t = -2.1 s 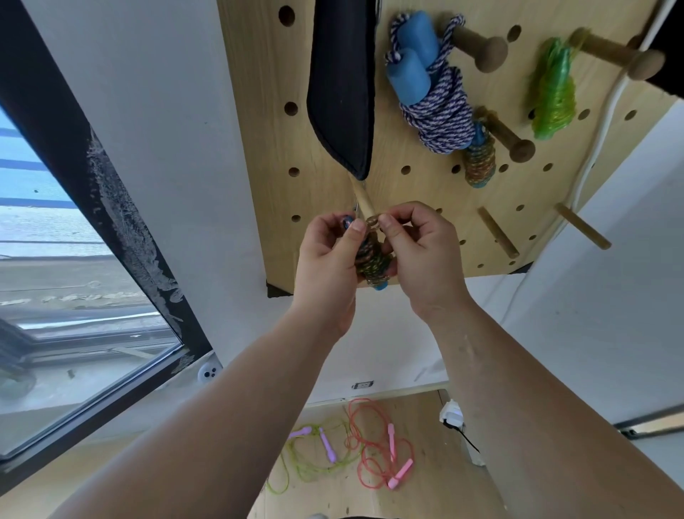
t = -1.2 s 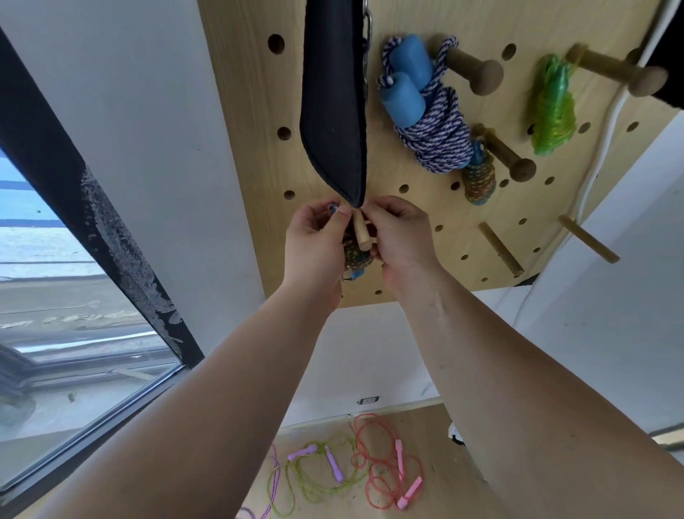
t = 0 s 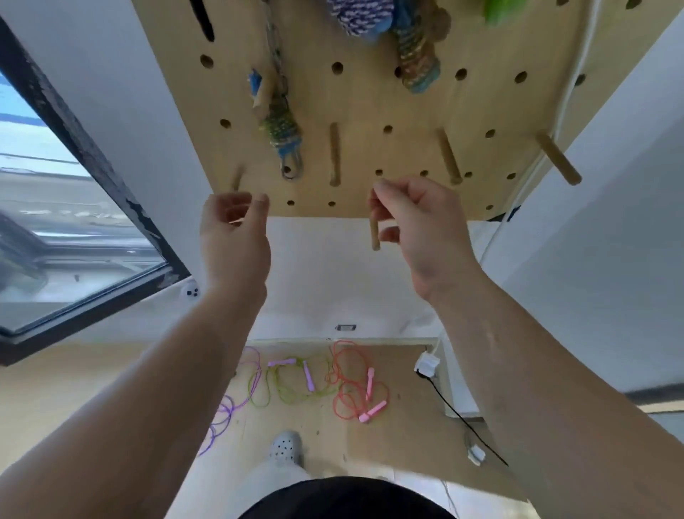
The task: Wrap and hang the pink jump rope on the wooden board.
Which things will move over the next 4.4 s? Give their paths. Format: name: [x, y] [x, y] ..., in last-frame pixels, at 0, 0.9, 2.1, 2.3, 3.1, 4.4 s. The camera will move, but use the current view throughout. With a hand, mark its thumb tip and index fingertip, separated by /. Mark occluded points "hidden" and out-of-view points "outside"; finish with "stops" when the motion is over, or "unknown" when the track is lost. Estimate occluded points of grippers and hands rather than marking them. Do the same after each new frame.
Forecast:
pink jump rope: [358, 387] [358, 387] [362, 398] [363, 402] stops
left hand: [261, 192]/[254, 195] [385, 389]/[374, 383] [347, 406]/[352, 409] [344, 402]/[350, 397] [356, 366]/[359, 368] [350, 411]/[350, 411]
right hand: [378, 190]/[370, 207] [406, 402]/[410, 404] [378, 428]/[381, 433] [392, 420]/[390, 426] [357, 412]/[363, 401] [371, 406]/[375, 408]

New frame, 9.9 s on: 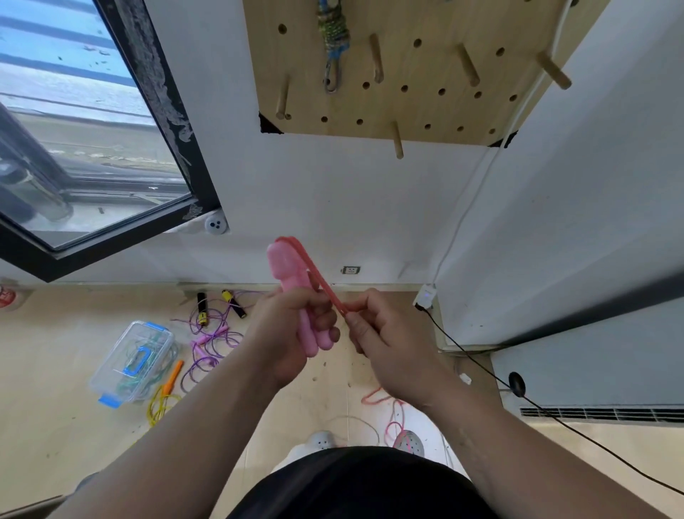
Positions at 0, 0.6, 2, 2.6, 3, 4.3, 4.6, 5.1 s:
pink jump rope: [297, 287] [289, 279] [480, 358] [540, 371] [526, 366] [545, 337] [549, 337] [572, 380]
left hand: [328, 306]/[318, 298] [317, 253]/[321, 287] [474, 389]/[444, 343] [510, 381]/[508, 368] [502, 381]/[499, 364] [522, 359]/[522, 342] [537, 365]/[538, 355] [565, 411]/[557, 397]
right hand: [351, 312]/[341, 314] [339, 326]/[325, 312] [488, 372]/[497, 365] [576, 381]/[541, 363] [548, 390]/[525, 350] [580, 343]/[580, 354] [583, 348]/[565, 354] [585, 351]/[577, 357]

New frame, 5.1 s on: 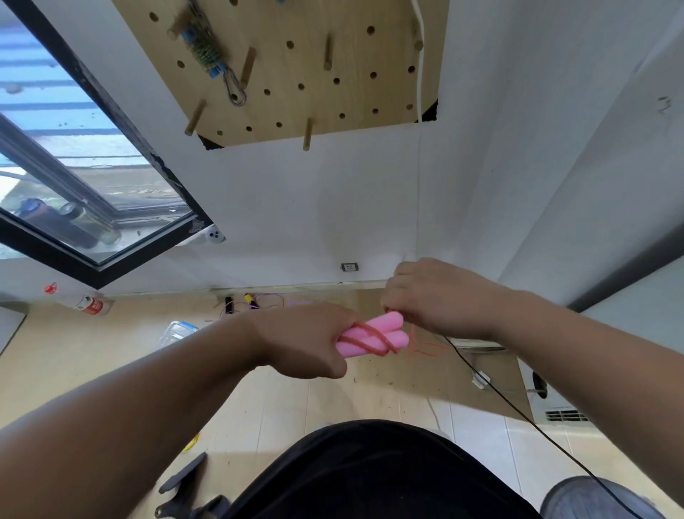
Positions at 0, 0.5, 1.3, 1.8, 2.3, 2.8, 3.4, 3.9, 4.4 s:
pink jump rope: [369, 336] [355, 347] [354, 215] [339, 226] [352, 246] [360, 326] [348, 261] [350, 255] [339, 251]
left hand: [336, 362]/[338, 349] [318, 345]/[327, 341] [327, 233]/[322, 216] [309, 243]/[308, 229] [325, 290]/[335, 271] [327, 321]/[340, 314] [334, 292]/[331, 284] [339, 295]/[342, 283] [317, 309]/[325, 292]
right hand: [393, 308]/[402, 317] [364, 301]/[376, 304] [380, 241]/[375, 232] [377, 234]/[387, 274] [385, 276]/[381, 294] [366, 276]/[374, 281] [388, 295]/[367, 252] [370, 269]/[366, 265] [368, 278]/[364, 292]

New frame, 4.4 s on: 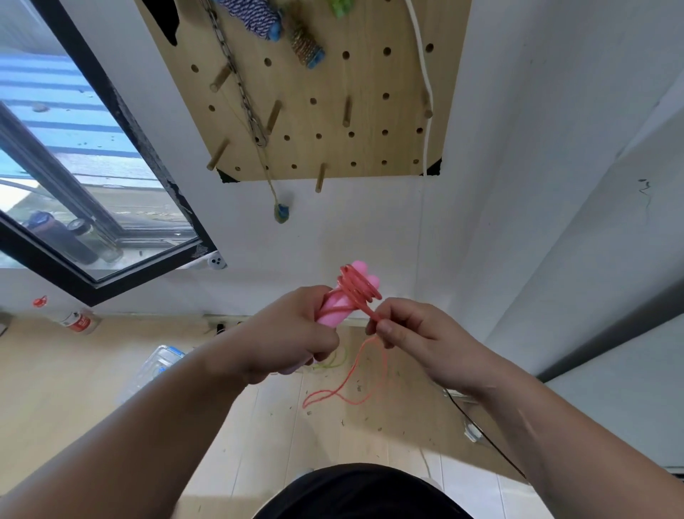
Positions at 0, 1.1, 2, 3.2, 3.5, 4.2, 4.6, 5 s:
pink jump rope: [349, 293] [368, 330] [352, 278] [381, 284] [378, 274] [378, 281] [388, 270] [379, 247]
left hand: [325, 348]/[335, 332] [337, 329]/[345, 321] [341, 325]/[335, 304] [392, 341]/[362, 279] [356, 321]/[350, 281] [368, 339]/[355, 302] [367, 322]/[366, 301] [373, 285]/[383, 277]
right hand: [375, 321]/[371, 335] [366, 302]/[373, 314] [377, 297]/[372, 294] [393, 278]/[384, 265] [392, 268]/[380, 256] [397, 288]/[395, 290] [417, 264]/[396, 266] [404, 243]/[411, 263]

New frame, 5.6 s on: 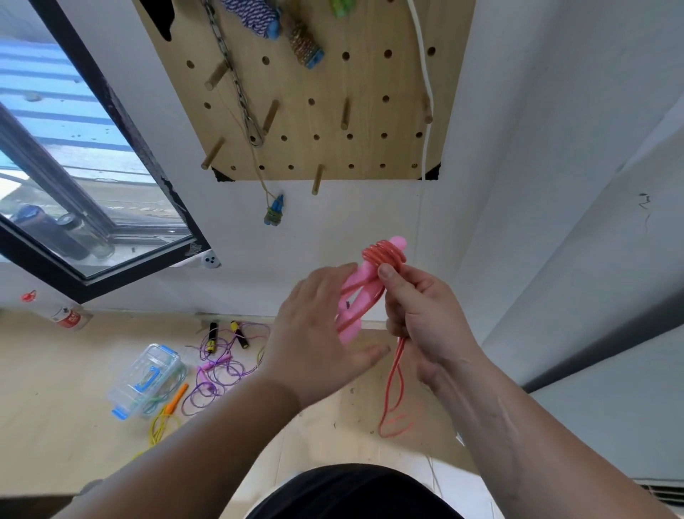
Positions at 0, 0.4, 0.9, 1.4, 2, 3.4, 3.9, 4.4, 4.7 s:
pink jump rope: [369, 280] [360, 265] [367, 274] [377, 271] [378, 266] [370, 257] [374, 277] [380, 299] [375, 295]
left hand: [383, 342]/[356, 271] [358, 314]/[342, 273] [345, 321]/[360, 293] [391, 322]/[356, 262] [371, 311]/[352, 286] [373, 302]/[347, 280] [350, 290]/[387, 297] [357, 301]/[369, 313] [363, 332]/[346, 292]
right hand: [381, 269]/[374, 274] [386, 264]/[370, 271] [393, 284]/[379, 256] [393, 261]/[392, 271] [397, 274]/[388, 257] [392, 265]/[379, 270] [388, 270]/[389, 268] [385, 293]/[394, 305] [383, 288]/[395, 305]

